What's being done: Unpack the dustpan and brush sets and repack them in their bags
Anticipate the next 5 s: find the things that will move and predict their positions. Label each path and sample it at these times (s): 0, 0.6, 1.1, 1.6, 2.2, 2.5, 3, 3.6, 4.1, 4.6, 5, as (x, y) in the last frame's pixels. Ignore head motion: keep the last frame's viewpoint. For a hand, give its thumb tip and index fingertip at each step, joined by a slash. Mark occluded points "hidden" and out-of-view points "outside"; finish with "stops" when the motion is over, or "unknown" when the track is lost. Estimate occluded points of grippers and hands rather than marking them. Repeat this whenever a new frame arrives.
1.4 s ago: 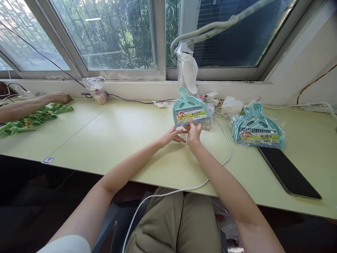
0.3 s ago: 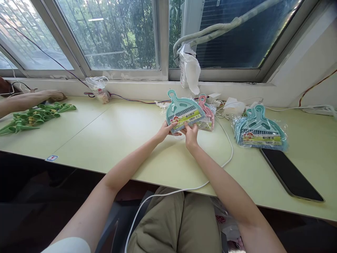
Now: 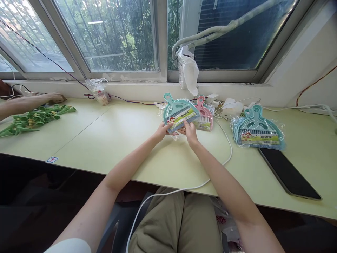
teal dustpan: (179, 114) (170, 116) (173, 118) (177, 115) (183, 116) (193, 117) (200, 116) (200, 121) (198, 116) (198, 112) (198, 112)
teal hand brush: (178, 111) (169, 113) (172, 115) (177, 112) (184, 113) (193, 113) (200, 112) (199, 118) (198, 113) (198, 110) (199, 109)
yellow-green paper label: (182, 119) (171, 121) (174, 123) (177, 121) (183, 123) (193, 124) (200, 123) (199, 128) (197, 123) (197, 119) (197, 119)
clear plastic bag: (179, 114) (170, 116) (173, 117) (178, 114) (183, 116) (193, 116) (200, 115) (200, 121) (198, 115) (198, 112) (198, 111)
left hand: (175, 123)/(176, 122) (164, 123)/(164, 122) (167, 128)/(168, 127) (167, 115)/(171, 121) (176, 122)/(173, 122) (183, 124)/(180, 125) (191, 122)/(186, 125) (189, 124)/(185, 121) (187, 120)/(183, 115) (187, 116)/(183, 114) (187, 116)/(183, 114)
right hand: (184, 119)/(183, 121) (185, 123)/(182, 122) (186, 120)/(184, 121) (189, 117)/(190, 117) (194, 124)/(198, 119) (205, 124)/(207, 119) (216, 123)/(218, 118) (210, 130)/(213, 125) (210, 124)/(213, 119) (210, 122)/(213, 115) (212, 123)/(213, 116)

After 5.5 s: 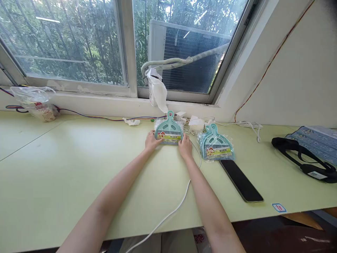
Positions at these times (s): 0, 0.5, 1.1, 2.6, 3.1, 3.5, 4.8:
left hand: (163, 139)/(156, 132) (162, 138)/(155, 131) (163, 136)/(163, 131) (165, 140)/(170, 139) (164, 139)/(168, 138) (169, 146)/(171, 148) (161, 140)/(162, 137)
right hand: (182, 141)/(183, 133) (174, 141)/(170, 140) (179, 140)/(175, 141) (177, 141)/(173, 142) (174, 143)/(171, 144) (175, 142)/(173, 144) (177, 140)/(176, 139)

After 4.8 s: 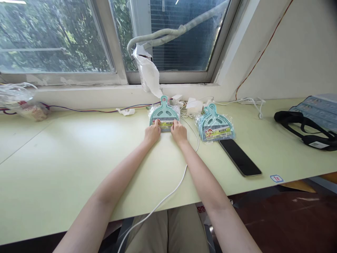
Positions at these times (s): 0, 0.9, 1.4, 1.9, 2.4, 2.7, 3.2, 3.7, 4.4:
teal dustpan: (164, 115) (165, 116) (165, 119) (165, 123) (163, 128) (158, 125) (139, 120) (146, 123) (149, 129)
teal hand brush: (164, 113) (165, 113) (165, 117) (165, 121) (163, 125) (157, 122) (137, 117) (144, 120) (147, 126)
yellow-green paper label: (166, 125) (166, 125) (163, 129) (165, 131) (164, 136) (159, 135) (142, 130) (150, 132) (150, 133)
clear plastic bag: (164, 115) (162, 116) (161, 120) (163, 123) (163, 130) (156, 132) (126, 129) (129, 134) (135, 133)
left hand: (157, 127)/(159, 124) (162, 125)/(167, 127) (147, 120)/(152, 118) (129, 123)/(128, 120) (132, 122)/(132, 120) (146, 130)/(145, 127) (132, 127)/(132, 128) (136, 132)/(143, 130) (127, 123)/(132, 129)
right hand: (174, 125)/(173, 124) (171, 127)/(170, 126) (169, 127)/(166, 125) (182, 118)/(182, 123) (176, 122)/(177, 127) (172, 122)/(173, 125) (148, 138)/(147, 140) (156, 128)/(161, 126) (155, 128)/(157, 128)

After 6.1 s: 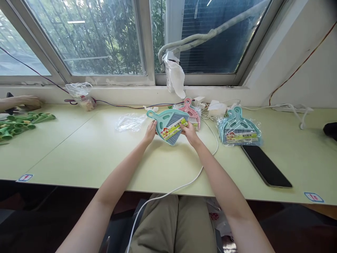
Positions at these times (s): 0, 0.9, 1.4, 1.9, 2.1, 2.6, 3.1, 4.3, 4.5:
teal dustpan: (171, 125) (166, 123) (170, 124) (153, 128) (155, 141) (155, 141) (155, 141) (168, 140) (168, 141)
teal hand brush: (168, 123) (169, 121) (172, 122) (183, 126) (188, 133) (183, 149) (184, 149) (169, 138) (169, 139)
yellow-green paper label: (174, 129) (169, 149) stops
left hand: (158, 119)/(160, 124) (163, 126)/(160, 118) (170, 131)/(171, 119) (145, 113)/(147, 119) (156, 128)/(153, 131) (155, 129)/(154, 129) (155, 132)/(153, 130) (169, 130)/(171, 130) (169, 129)/(170, 130)
right hand: (179, 123)/(180, 122) (166, 129)/(169, 122) (171, 128)/(175, 126) (182, 118)/(182, 121) (183, 123)/(188, 128) (177, 143)/(184, 141) (179, 141)/(185, 140) (170, 128)/(172, 128) (169, 128)/(172, 128)

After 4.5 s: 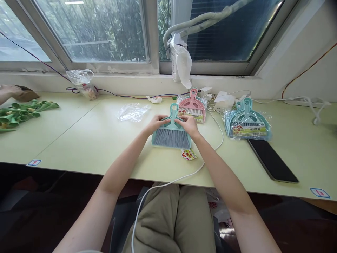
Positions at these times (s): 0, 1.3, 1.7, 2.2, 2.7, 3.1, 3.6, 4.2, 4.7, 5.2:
teal dustpan: (172, 132) (170, 118) (170, 117) (171, 112) (170, 115) (170, 120) (169, 123) (166, 122) (173, 111) (174, 110)
teal hand brush: (172, 130) (169, 116) (169, 114) (168, 110) (167, 113) (168, 119) (166, 121) (164, 120) (172, 107) (172, 106)
yellow-green paper label: (189, 154) (172, 125) (174, 122) (175, 119) (174, 118) (174, 122) (174, 122) (170, 123) (176, 115) (176, 114)
clear plastic bag: (134, 112) (134, 112) (134, 112) (134, 112) (133, 113) (140, 116) (138, 113) (147, 105) (163, 93) (167, 97)
left hand: (173, 120)/(174, 121) (167, 119)/(167, 117) (167, 124)/(166, 116) (166, 117)/(166, 112) (141, 120)/(146, 118) (149, 118)/(147, 118) (143, 115)/(144, 116) (151, 113)/(154, 112) (145, 104)/(138, 101) (164, 112)/(164, 109)
right hand: (173, 119)/(175, 119) (178, 116)/(183, 118) (184, 116)/(186, 113) (176, 117)/(177, 118) (175, 118)/(177, 118) (176, 122)/(177, 120) (176, 123)/(176, 122) (171, 123)/(173, 121) (177, 116)/(179, 117) (177, 116)/(179, 116)

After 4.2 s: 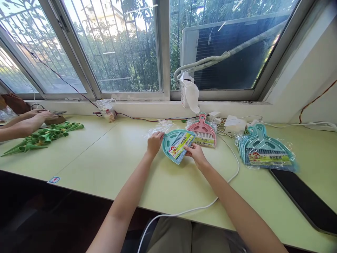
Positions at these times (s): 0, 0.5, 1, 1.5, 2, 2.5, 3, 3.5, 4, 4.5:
teal dustpan: (177, 145) (185, 134) (185, 134) (188, 133) (193, 132) (192, 132) (186, 133) (189, 134) (183, 133) (192, 131)
teal hand brush: (175, 143) (183, 131) (183, 130) (187, 129) (192, 128) (191, 129) (185, 130) (188, 131) (182, 130) (191, 128)
yellow-green paper label: (182, 146) (188, 138) (188, 139) (190, 138) (195, 137) (194, 138) (188, 139) (191, 142) (186, 138) (195, 136)
clear plastic bag: (161, 130) (176, 123) (180, 126) (186, 128) (192, 129) (191, 130) (186, 131) (190, 134) (184, 133) (192, 131)
left hand: (163, 135)/(165, 134) (158, 127)/(152, 124) (176, 136)/(175, 132) (180, 141)/(173, 130) (186, 143)/(186, 139) (186, 143)/(186, 139) (184, 142)/(180, 137) (187, 145)/(183, 137) (181, 142)/(179, 137) (187, 142)/(191, 141)
right hand: (183, 146)/(185, 144) (188, 140)/(190, 140) (188, 140)/(190, 140) (191, 139)/(194, 140) (195, 138)/(198, 139) (193, 139)/(196, 140) (192, 140)/(193, 140) (202, 137)/(202, 138) (189, 141)/(192, 138) (196, 140)/(200, 137)

